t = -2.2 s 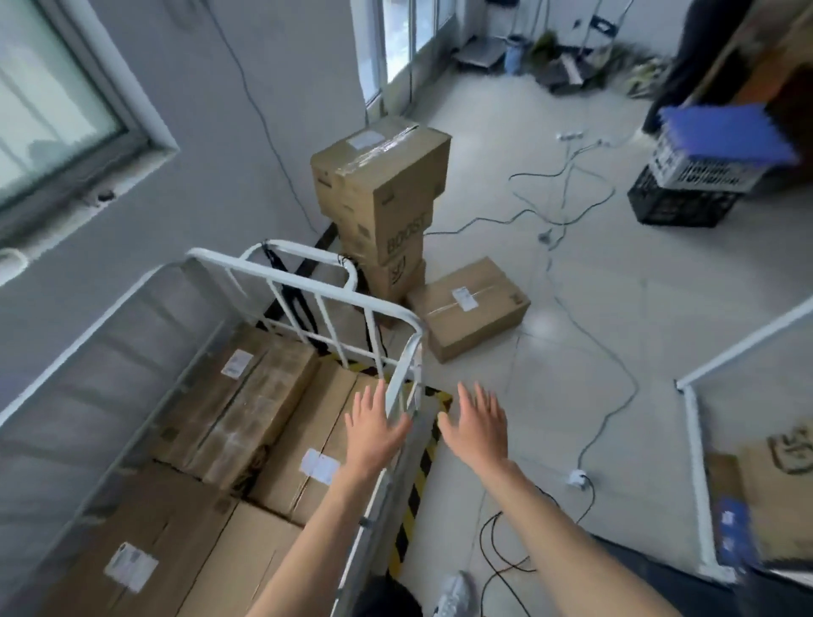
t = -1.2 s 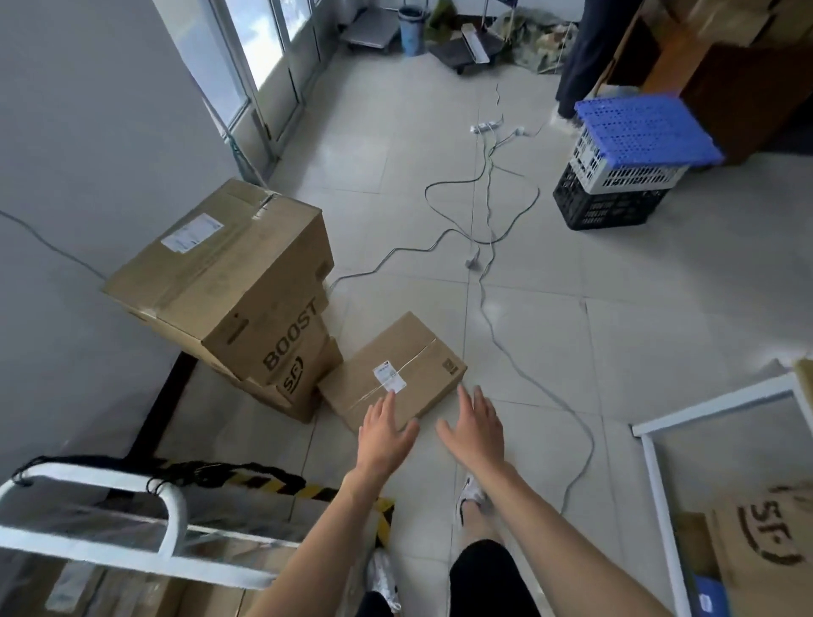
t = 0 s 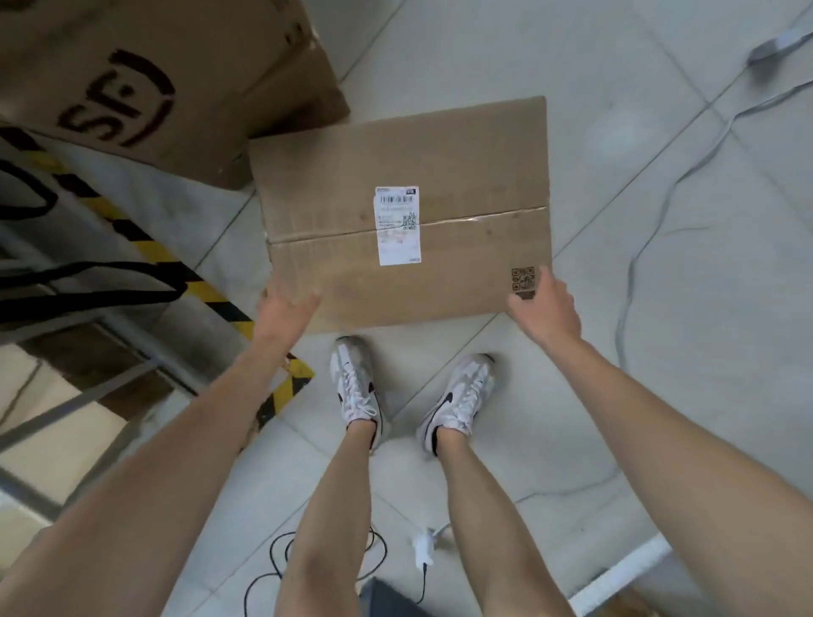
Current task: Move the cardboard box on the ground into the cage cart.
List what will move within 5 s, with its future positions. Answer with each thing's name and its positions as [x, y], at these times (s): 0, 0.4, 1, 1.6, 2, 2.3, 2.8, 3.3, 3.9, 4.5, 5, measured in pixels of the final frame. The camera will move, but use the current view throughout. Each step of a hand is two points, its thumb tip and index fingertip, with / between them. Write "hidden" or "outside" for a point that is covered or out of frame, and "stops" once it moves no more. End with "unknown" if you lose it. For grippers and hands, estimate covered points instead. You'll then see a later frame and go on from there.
large flat cardboard box: [406, 216] [407, 216] [405, 271] [381, 454] hidden hidden hidden hidden outside outside outside
left hand: [319, 290]/[278, 271] [318, 243]/[269, 228] [259, 295]/[193, 272] unknown
right hand: [512, 298]/[537, 276] [514, 216]/[550, 210] [569, 271]/[612, 258] unknown

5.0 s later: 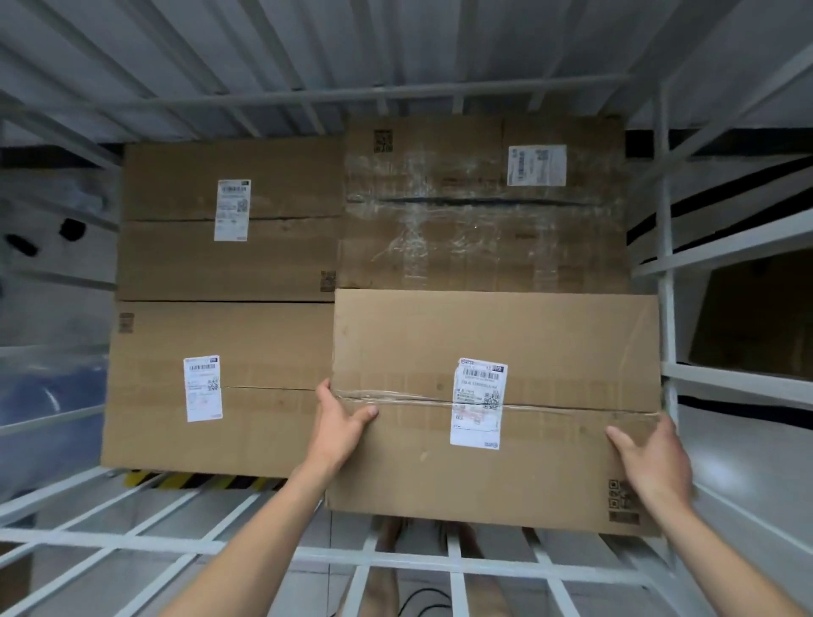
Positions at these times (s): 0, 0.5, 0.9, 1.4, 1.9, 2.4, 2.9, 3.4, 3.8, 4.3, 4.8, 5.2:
large flat cardboard box: [495, 410] [497, 434] stops
left hand: [375, 410]/[330, 383] [451, 416]/[400, 327] unknown
right hand: [604, 427]/[650, 415] [646, 486]/[743, 437] unknown

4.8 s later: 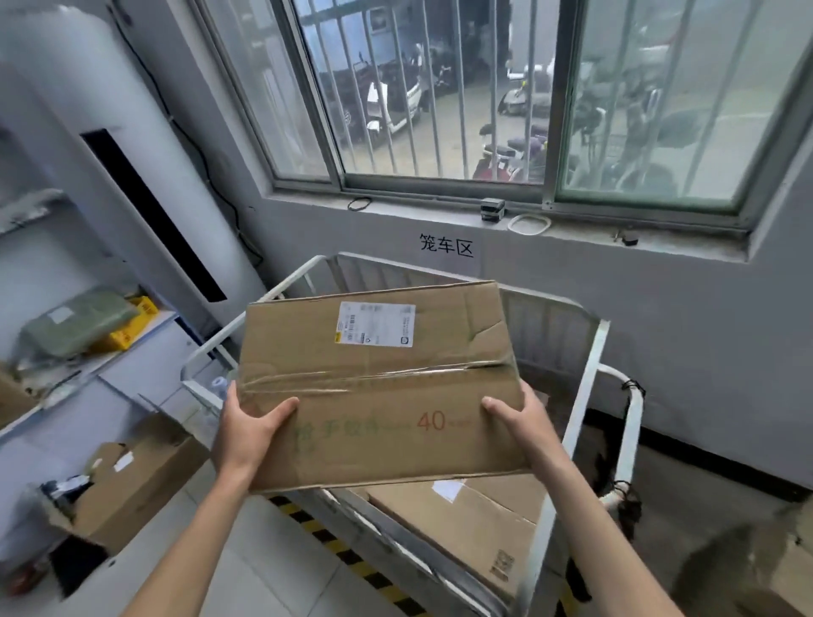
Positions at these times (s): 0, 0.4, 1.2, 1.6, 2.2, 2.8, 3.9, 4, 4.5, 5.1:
cardboard box with red 40: [381, 385] [365, 372] [378, 363] [465, 354] [503, 377] [504, 386] [493, 385] stops
left hand: [296, 396]/[244, 378] [293, 365]/[267, 353] [326, 331]/[312, 318] [415, 325]/[407, 313] [457, 360]/[448, 343] [460, 370]/[443, 348] [465, 493]/[473, 444] [489, 520]/[501, 468] outside/[763, 603] outside
right hand: [483, 400]/[499, 377] [435, 385]/[455, 372] [409, 379]/[429, 378] [503, 373]/[520, 377] [549, 398]/[570, 394] [541, 417]/[561, 408] [489, 489]/[541, 490] [520, 517]/[573, 520] outside outside

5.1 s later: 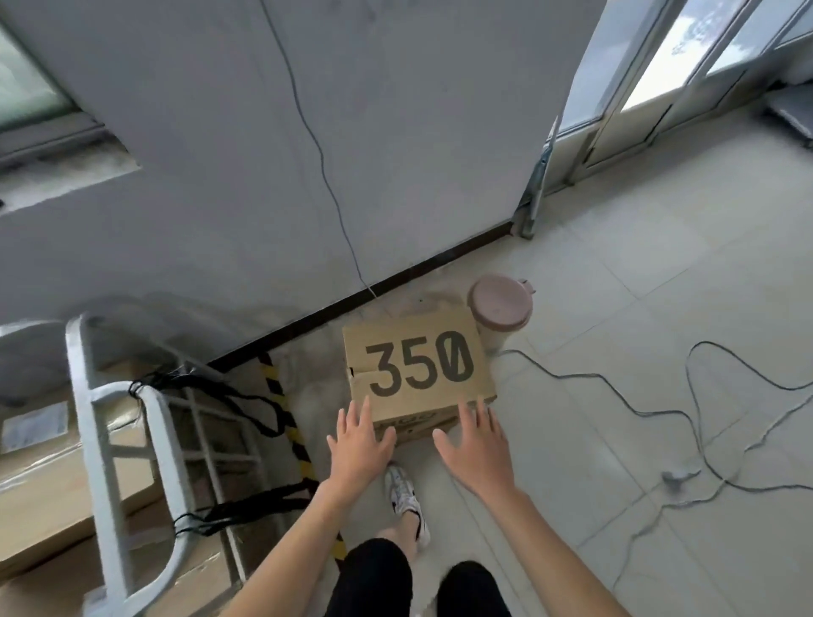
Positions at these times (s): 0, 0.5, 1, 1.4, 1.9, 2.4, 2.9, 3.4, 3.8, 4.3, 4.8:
350 BOOST shoe box: [418, 366] [412, 380] [392, 366] [238, 397] outside outside outside outside outside outside outside
left hand: [390, 425]/[364, 394] [384, 379]/[339, 369] [363, 373]/[326, 376] [177, 482]/[102, 521] unknown
right hand: [437, 428]/[463, 394] [460, 376]/[484, 356] [442, 336]/[452, 313] [302, 346]/[308, 304] outside outside outside outside outside outside outside

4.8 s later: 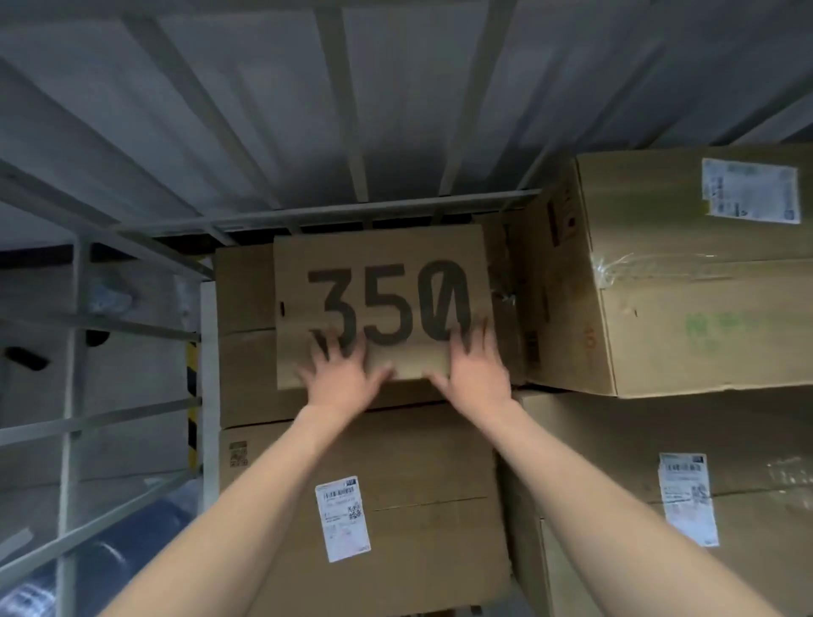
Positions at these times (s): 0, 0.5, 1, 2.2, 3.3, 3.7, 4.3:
350 BOOST shoe box: [385, 307] [385, 280] [391, 286] stops
left hand: [391, 361]/[361, 323] [388, 351]/[369, 312] outside unknown
right hand: [425, 363]/[459, 316] [447, 349]/[471, 298] outside unknown

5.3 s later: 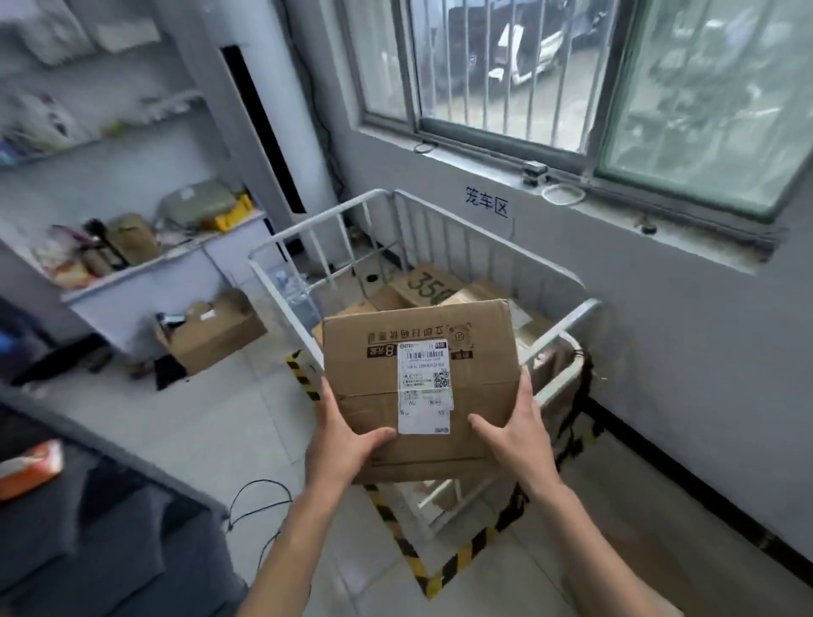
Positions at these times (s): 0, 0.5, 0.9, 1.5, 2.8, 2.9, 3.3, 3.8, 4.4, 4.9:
small SF cardboard box: [423, 388] [327, 341] [274, 276] [341, 265] [390, 307] [388, 307] [391, 305] [391, 305] hidden hidden
left hand: [397, 429]/[319, 374] [290, 363]/[238, 321] [247, 289]/[202, 259] [320, 262]/[316, 238] [371, 314]/[384, 299] [371, 316]/[382, 300] [357, 284]/[371, 274] [361, 345]/[394, 333] [487, 506]/[524, 482] [632, 590]/[644, 554]
right hand: [468, 414]/[527, 362] [345, 351]/[397, 313] [293, 280]/[335, 253] [341, 271]/[376, 270] [385, 316]/[405, 316] [384, 317]/[403, 316] [361, 295]/[382, 296] [363, 353]/[385, 371] [483, 530]/[530, 581] outside

